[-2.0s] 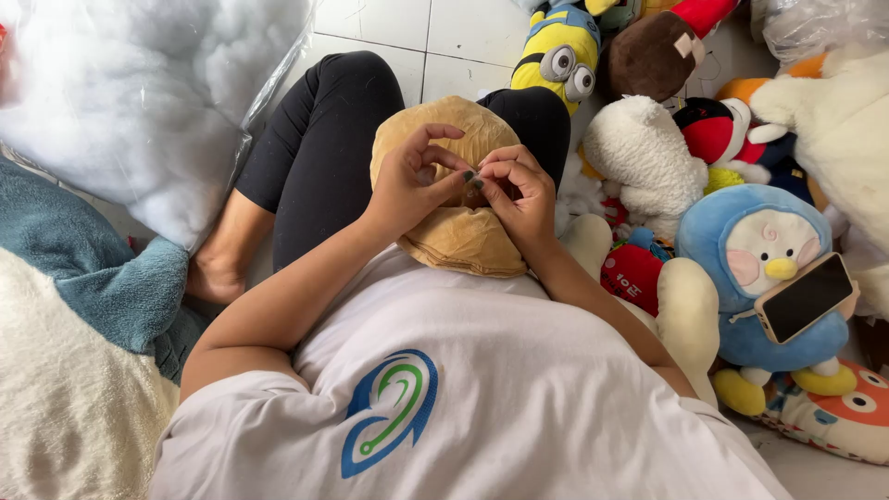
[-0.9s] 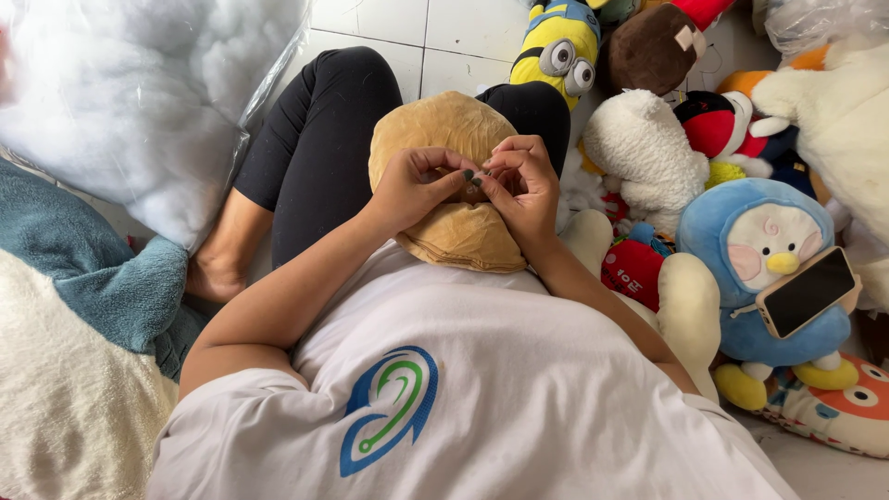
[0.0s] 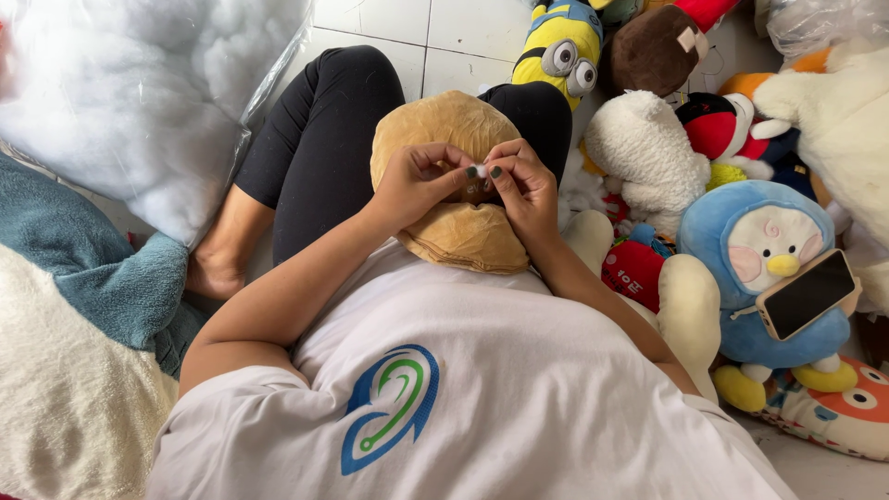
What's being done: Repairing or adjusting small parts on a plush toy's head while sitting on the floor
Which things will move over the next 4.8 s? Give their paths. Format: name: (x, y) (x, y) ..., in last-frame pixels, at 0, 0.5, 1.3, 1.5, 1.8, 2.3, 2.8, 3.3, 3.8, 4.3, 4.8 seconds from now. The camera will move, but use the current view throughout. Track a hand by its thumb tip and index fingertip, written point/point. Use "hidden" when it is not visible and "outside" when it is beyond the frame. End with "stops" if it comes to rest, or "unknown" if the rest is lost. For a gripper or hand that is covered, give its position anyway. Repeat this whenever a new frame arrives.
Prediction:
tuft of white stuffing: (481, 171) (478, 175) hidden hidden hidden (453, 138) (471, 155) (475, 152) (505, 151) (500, 159) (493, 173)
left hand: (479, 175)/(477, 171) (479, 179)/(478, 173) (471, 290)/(462, 275) (473, 286)/(458, 273) (474, 289)/(482, 254) (446, 112)/(459, 140) (511, 171)/(490, 126) (491, 148)/(492, 141) (479, 161)/(494, 150) (500, 161)/(501, 150) (481, 168)/(487, 166)
right hand: (491, 166)/(481, 173) (481, 173)/(482, 172) (486, 205)/(482, 203) (502, 184)/(497, 187) (497, 207)/(490, 174) (450, 205)/(463, 108) (493, 151)/(486, 147) (503, 149)/(499, 148) (515, 153)/(513, 146) (508, 153)/(504, 148) (510, 163)/(503, 187)

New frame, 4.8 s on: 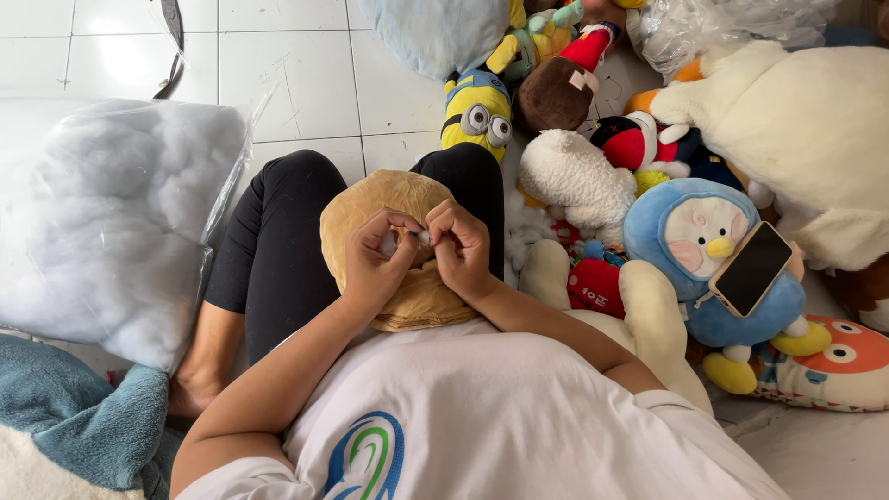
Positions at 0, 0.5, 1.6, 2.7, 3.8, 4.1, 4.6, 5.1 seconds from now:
tuft of white stuffing: (424, 236) (423, 227) (417, 211) (418, 210) (421, 208) (417, 208) stops
left hand: (414, 234)/(418, 232) (425, 230)/(424, 219) (409, 213)/(417, 212) (412, 213)/(413, 204) (419, 220)/(417, 209) (412, 214)/(411, 209) (396, 201)/(396, 198) (409, 208)/(410, 200)
right hand: (436, 225)/(434, 246) (431, 221)/(428, 223) (431, 211)/(428, 210) (421, 206)/(420, 207) (427, 203)/(425, 203) (421, 205)/(421, 206) (431, 205)/(430, 205) (418, 210)/(418, 197)

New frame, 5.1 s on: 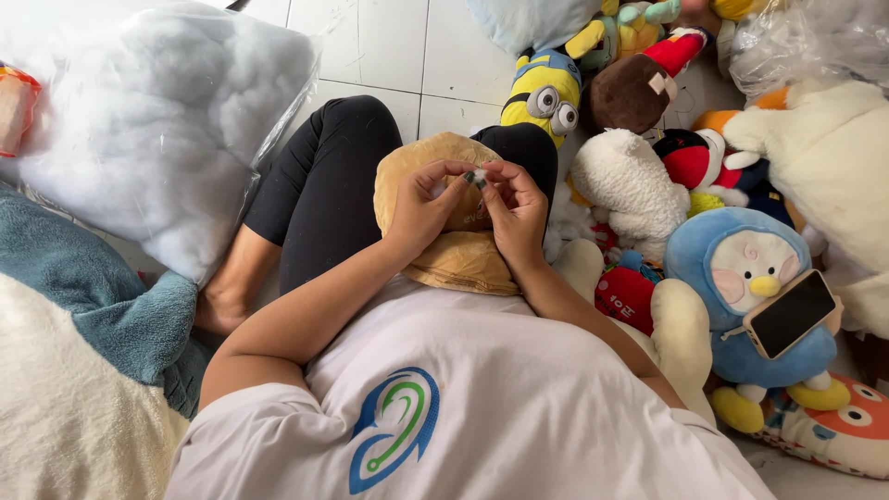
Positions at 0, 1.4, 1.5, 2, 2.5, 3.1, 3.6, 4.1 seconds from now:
right hand: (482, 180)/(485, 167) (483, 177)/(485, 174) (481, 177)/(481, 164) (482, 177)/(484, 177) (484, 175)/(485, 177) (483, 181)/(480, 177) (475, 185)/(466, 172) (471, 183)/(472, 184)

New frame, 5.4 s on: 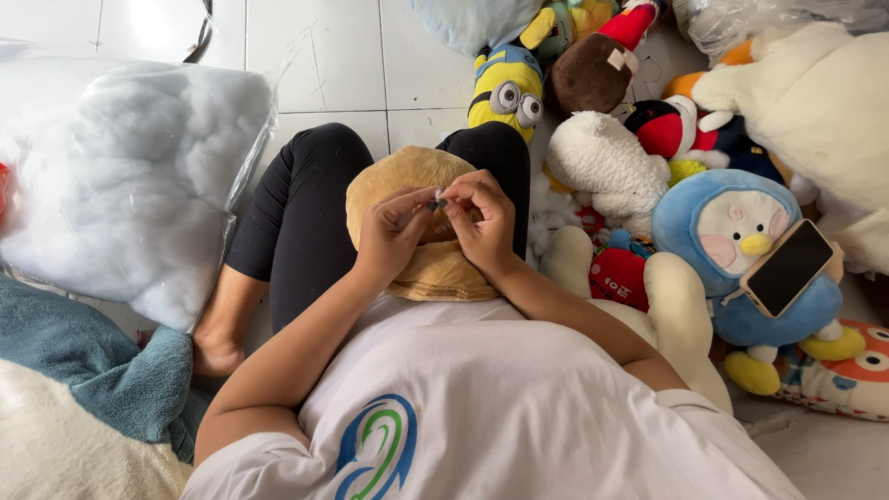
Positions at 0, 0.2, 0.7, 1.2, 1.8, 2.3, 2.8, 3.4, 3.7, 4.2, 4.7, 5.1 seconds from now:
tuft of white stuffing: (439, 196) (434, 202) (443, 192) (437, 199) (442, 193) (438, 205) (441, 199) (431, 210) (454, 202) (427, 204) (398, 206) (422, 207)
left hand: (431, 207)/(444, 193) (423, 211)/(438, 201) (432, 201)/(444, 197) (429, 202)/(434, 194) (434, 204)/(441, 190) (441, 210)/(450, 198) (432, 206)/(437, 201) (437, 212)/(441, 209) (438, 232)/(437, 220) (456, 317)/(436, 304) (367, 169)/(398, 156) (425, 209)/(432, 189)
right hand: (442, 197)/(443, 198) (437, 200)/(440, 202) (444, 193)/(448, 193) (436, 196)/(445, 191) (445, 190)/(451, 191) (436, 198)/(438, 198) (434, 200)/(447, 201) (427, 214)/(435, 205) (454, 187)/(455, 187) (467, 240)/(466, 232) (429, 231)/(428, 207) (435, 211)/(433, 205)

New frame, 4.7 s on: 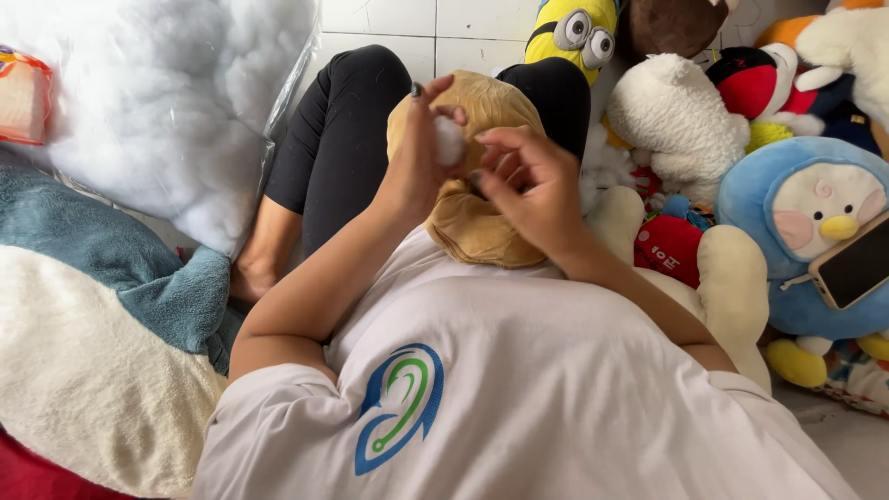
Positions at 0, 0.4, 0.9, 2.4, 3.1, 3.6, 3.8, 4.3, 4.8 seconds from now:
tuft of white stuffing: (446, 140) (471, 145) (485, 147) (512, 137) (533, 132) (490, 146) (481, 141) (494, 133) (476, 140)
left hand: (418, 92)/(451, 82) (474, 147)/(484, 125) (472, 159)/(464, 150) (458, 128)/(476, 143) (486, 169)/(508, 161) (480, 140)/(477, 135) (477, 134)/(477, 136) (466, 133)/(480, 131) (478, 149)/(473, 125)
right hand: (478, 171)/(481, 143) (485, 151)/(485, 143) (523, 133)/(522, 130) (560, 122)/(598, 100) (558, 124)/(586, 98) (505, 135)/(509, 115) (497, 140)/(503, 108) (502, 136)/(508, 137) (479, 146)/(480, 146)

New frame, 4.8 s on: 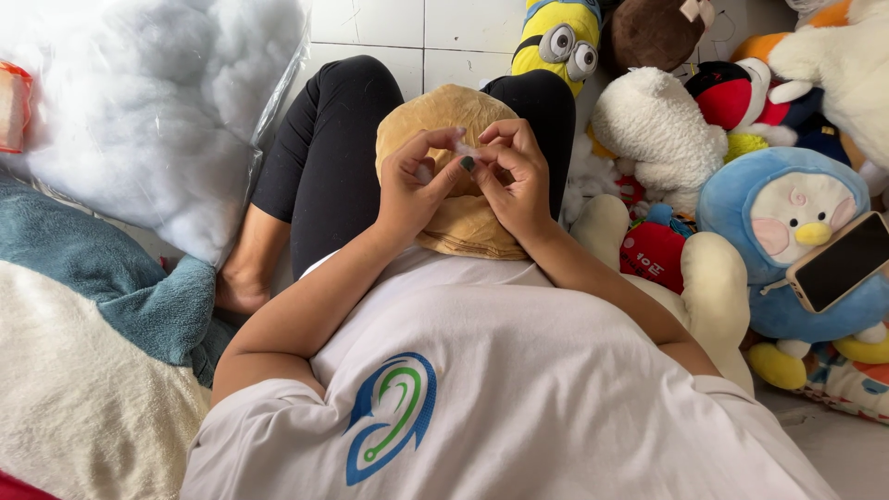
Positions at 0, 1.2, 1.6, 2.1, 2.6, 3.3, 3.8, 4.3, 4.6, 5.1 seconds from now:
tuft of white stuffing: (465, 150) (470, 159) (485, 143) (475, 153) (460, 160) (472, 157) (464, 156) (472, 148) (472, 153) (459, 152)
left hand: (468, 159)/(462, 136) (463, 158)/(454, 127) (471, 157)/(482, 142) (473, 159)/(469, 153) (458, 157)/(463, 153) (469, 152)/(470, 148) (459, 156)/(457, 142) (464, 153)/(469, 145) (475, 163)/(473, 146) (456, 150)/(458, 151)
right hand: (469, 156)/(469, 156) (467, 161)/(468, 157) (484, 146)/(492, 147) (487, 143)/(475, 141) (468, 164)/(460, 149) (497, 138)/(483, 140) (468, 157)/(471, 152) (477, 149)/(481, 150) (478, 150)/(479, 149) (471, 157)/(466, 130)

